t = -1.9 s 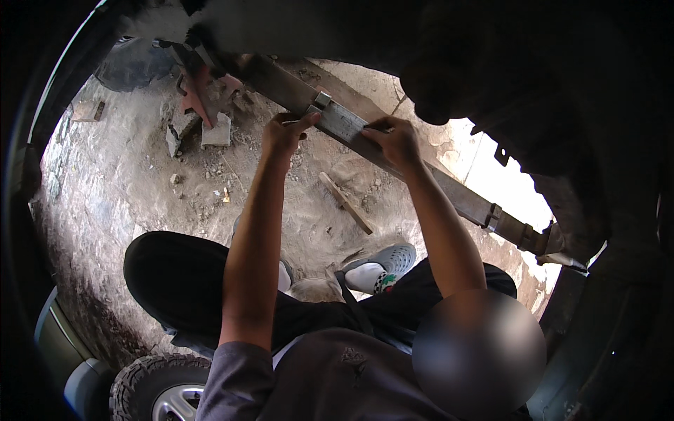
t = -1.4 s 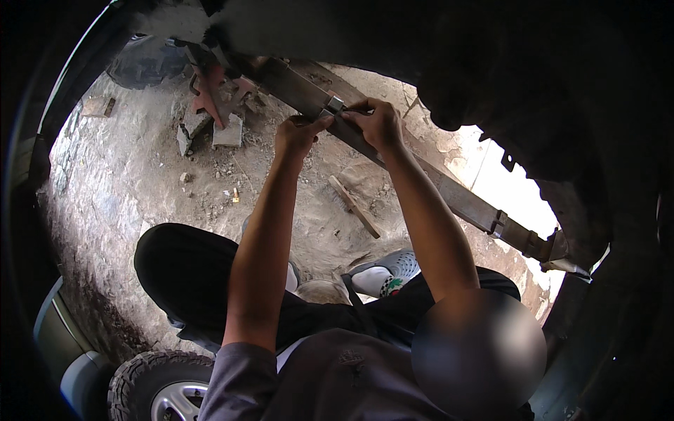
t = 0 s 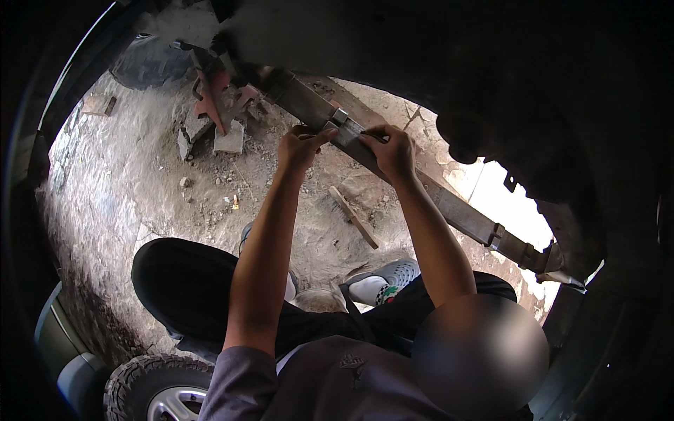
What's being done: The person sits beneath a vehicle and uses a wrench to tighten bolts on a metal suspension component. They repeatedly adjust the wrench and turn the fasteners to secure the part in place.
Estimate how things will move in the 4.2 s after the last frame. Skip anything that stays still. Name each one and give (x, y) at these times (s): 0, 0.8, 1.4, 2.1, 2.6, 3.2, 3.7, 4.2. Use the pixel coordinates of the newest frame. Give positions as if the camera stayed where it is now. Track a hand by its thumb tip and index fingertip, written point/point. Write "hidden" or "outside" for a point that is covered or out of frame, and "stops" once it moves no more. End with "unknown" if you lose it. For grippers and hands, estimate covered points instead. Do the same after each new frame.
small folded sandpaper scrap: (368, 136) (357, 130) (369, 144) (367, 143) (382, 159) (378, 153) (355, 134) (352, 127)
right hand: (359, 137)/(367, 130) (351, 132)/(360, 128) (360, 145)/(367, 141) (356, 146)/(364, 142) (369, 159)/(376, 157) (368, 153)/(376, 151) (346, 137)/(353, 135) (343, 131)/(349, 128)

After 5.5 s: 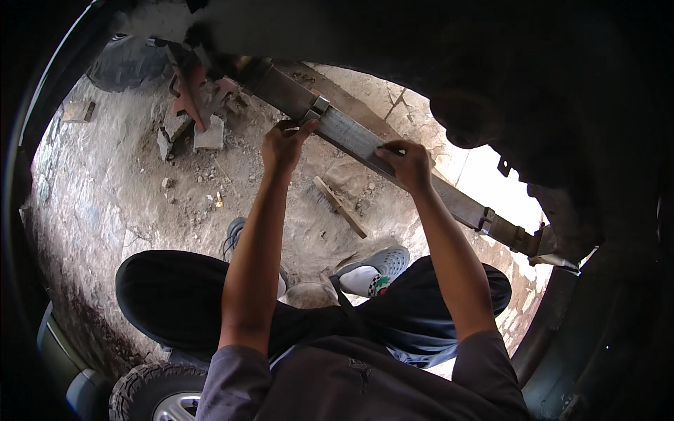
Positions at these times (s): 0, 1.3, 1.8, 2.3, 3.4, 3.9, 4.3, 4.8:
small folded sandpaper scrap: (383, 151) (374, 140) (337, 113) (332, 121) (382, 163) (370, 172) (359, 180) (346, 190)
brown sandpaper piece: hidden hidden hidden hidden hidden (343, 219) (325, 207) (309, 152)
left hand: (315, 124)/(302, 126) (315, 122)/(300, 124) (314, 119)/(302, 123) (307, 117)/(299, 133) (306, 134)/(302, 138) (345, 201)/(345, 202) (326, 196)/(323, 195) (312, 139)/(307, 142)
right hand: (378, 152)/(384, 148) (370, 141)/(378, 137) (330, 119)/(338, 114) (328, 125)/(336, 120) (378, 164)/(385, 161) (353, 205)/(349, 205) (329, 211)/(340, 194) (343, 200)/(383, 182)

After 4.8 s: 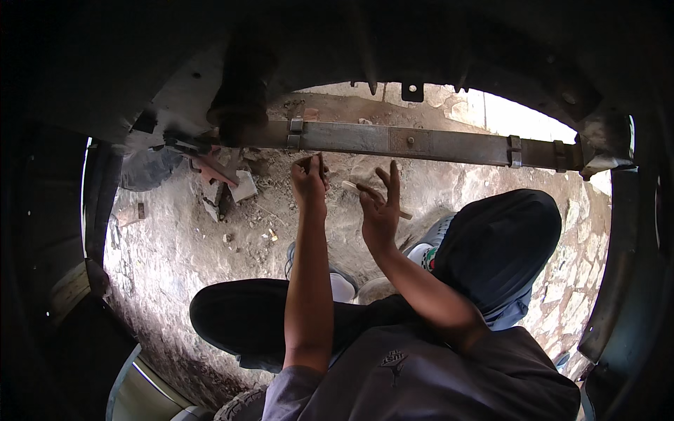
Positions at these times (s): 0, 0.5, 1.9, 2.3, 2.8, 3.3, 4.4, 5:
small folded sandpaper scrap: (361, 187) (366, 193) (380, 197) (366, 190) (366, 191) (367, 193) (390, 181) (406, 175)
brown sandpaper piece: (320, 168) (318, 164) (324, 162) (336, 189) (372, 202) (364, 204) (295, 151) (293, 152)
left hand: (316, 157)/(315, 161) (317, 143)/(311, 155) (326, 144)/(323, 156) (328, 171)/(327, 177) (362, 186)/(368, 193) (354, 189)/(367, 197) (297, 135)/(299, 144) (294, 138)/(298, 145)
right hand: (362, 197)/(392, 164) (370, 196)/(392, 165) (385, 193)/(400, 169) (372, 185)/(368, 177) (376, 191)/(380, 178) (368, 195)/(371, 185) (390, 182)/(389, 180) (405, 174)/(407, 172)

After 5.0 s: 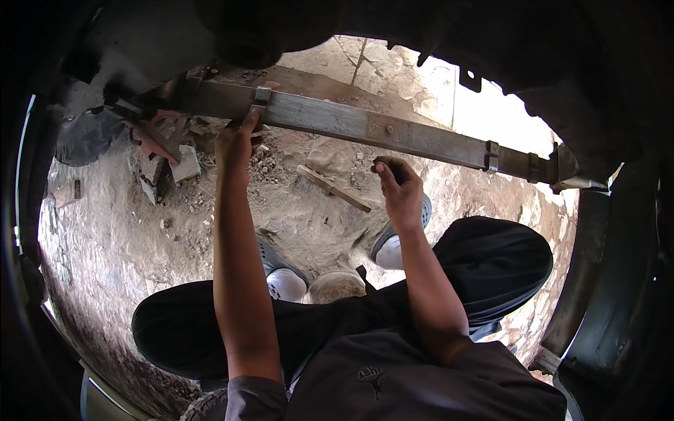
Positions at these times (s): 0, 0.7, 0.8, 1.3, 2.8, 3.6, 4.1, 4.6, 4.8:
small folded sandpaper scrap: (377, 165) (356, 133) (349, 128) (345, 127) (344, 115) (371, 120) (370, 118) (370, 116) (355, 107)
right hand: (376, 164)/(377, 162) (354, 132)/(354, 126) (350, 129)/(349, 124) (346, 129)/(346, 124) (345, 122)/(345, 114) (366, 121)/(367, 114) (365, 122)/(367, 115) (368, 118)/(369, 111) (355, 111)/(357, 103)

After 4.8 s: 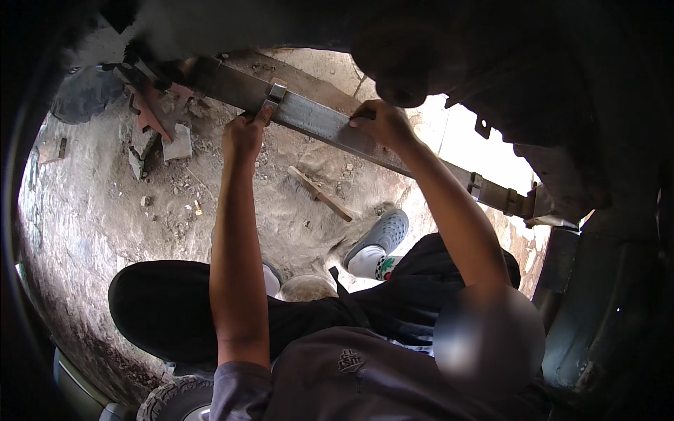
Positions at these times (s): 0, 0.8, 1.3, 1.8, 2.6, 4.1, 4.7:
small folded sandpaper scrap: (355, 120) (359, 121) (342, 113) (334, 104) hidden hidden hidden
brown sandpaper piece: hidden hidden hidden hidden (345, 187) (393, 194) (402, 195)
left hand: (267, 109)/(262, 120) (267, 109)/(261, 120) (267, 107)/(263, 119) (270, 107)/(263, 118) (341, 175)/(338, 169) (394, 182)/(394, 179) (405, 191)/(403, 184)
right hand: (355, 124)/(357, 116) (359, 124)/(364, 116) (342, 118)/(350, 106) (326, 108)/(336, 100) (361, 182)/(348, 177) (391, 194)/(408, 185) (405, 203)/(410, 194)

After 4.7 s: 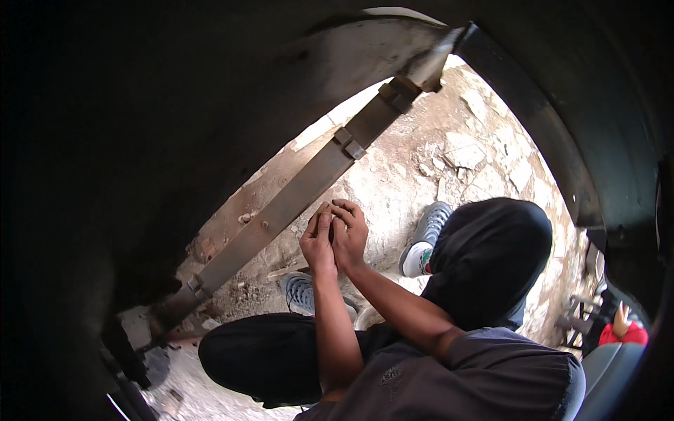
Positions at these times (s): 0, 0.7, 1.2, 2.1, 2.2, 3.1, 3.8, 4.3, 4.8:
small folded sandpaper scrap: hidden (313, 211) (334, 198) hidden hidden hidden hidden hidden hidden
brown sandpaper piece: (329, 214) (305, 228) (296, 225) (286, 212) (283, 217) (283, 207) (279, 210) (279, 212) (285, 187)
left hand: (325, 211)/(323, 203) (309, 230)/(296, 217) (301, 220)/(292, 213) (287, 211)/(287, 206) (283, 215)/(283, 211) (284, 205)/(283, 199) (280, 209)/(280, 204) (284, 210)/(284, 205) (287, 187)/(286, 180)
right hand: (337, 216)/(332, 204) (309, 213)/(309, 204) (337, 193)/(334, 189) (296, 137)/(302, 128) (294, 140)/(302, 130) (296, 140)/(308, 134) (294, 141)/(310, 133) (294, 142)/(309, 133) (296, 134)/(306, 124)

